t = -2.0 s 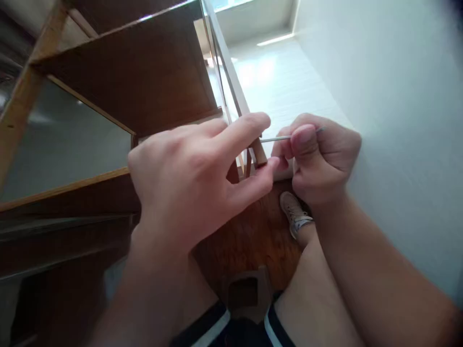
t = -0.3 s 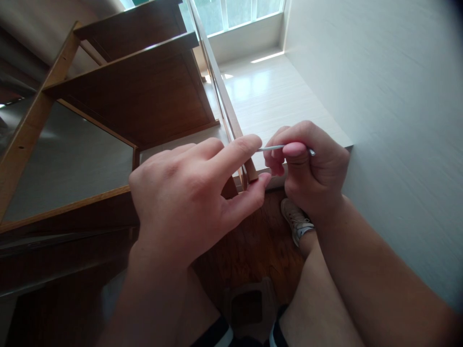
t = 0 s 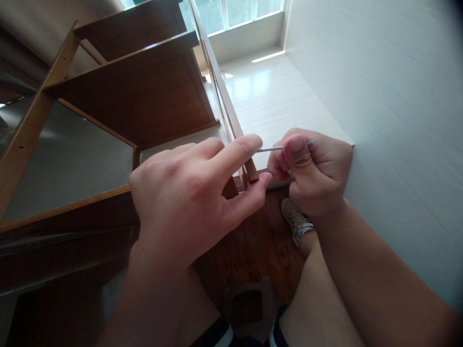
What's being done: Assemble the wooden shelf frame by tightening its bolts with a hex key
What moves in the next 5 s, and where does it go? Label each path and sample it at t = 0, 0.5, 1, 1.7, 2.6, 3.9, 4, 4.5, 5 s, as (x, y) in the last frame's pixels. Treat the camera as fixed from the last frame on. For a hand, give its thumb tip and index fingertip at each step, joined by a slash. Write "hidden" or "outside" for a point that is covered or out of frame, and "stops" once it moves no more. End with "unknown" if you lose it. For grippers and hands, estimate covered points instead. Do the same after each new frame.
right hand: (296, 145)/(284, 174) (296, 141)/(287, 172) (291, 157)/(279, 166) (292, 146)/(276, 160) (291, 149)/(276, 165) (290, 156)/(278, 169) (289, 159)/(276, 167) (299, 154)/(282, 175) (292, 149)/(284, 173)

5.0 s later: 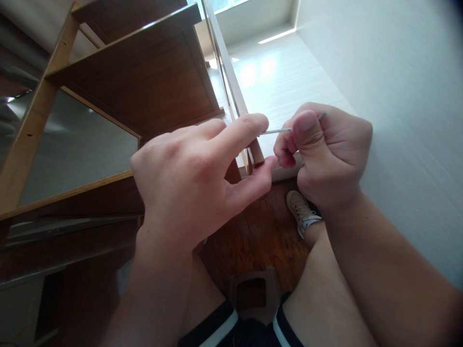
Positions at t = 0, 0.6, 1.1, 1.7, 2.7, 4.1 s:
right hand: (304, 125)/(292, 156) (301, 129)/(284, 153) (308, 113)/(300, 163) (296, 129)/(281, 150) (287, 138)/(282, 150) (297, 125)/(283, 156)

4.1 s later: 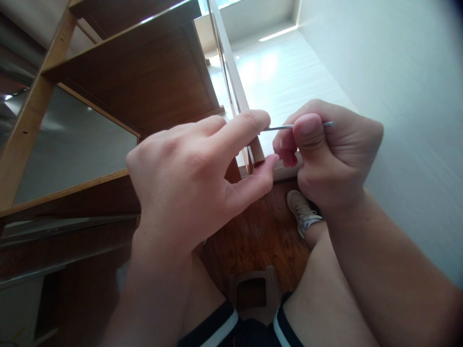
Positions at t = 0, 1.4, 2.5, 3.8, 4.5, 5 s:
right hand: (301, 120)/(285, 154) (302, 121)/(289, 151) (298, 124)/(287, 154) (297, 126)/(278, 146) (309, 119)/(295, 161) (294, 131)/(283, 150)

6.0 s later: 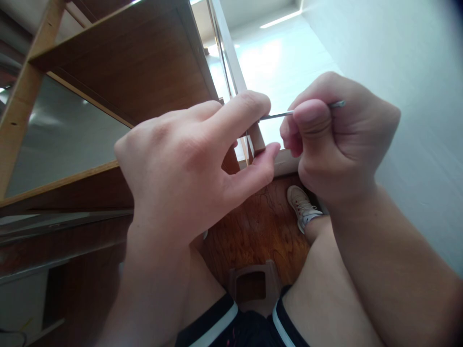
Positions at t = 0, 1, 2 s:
right hand: (304, 103)/(292, 137) (316, 101)/(298, 157) (309, 98)/(294, 157)

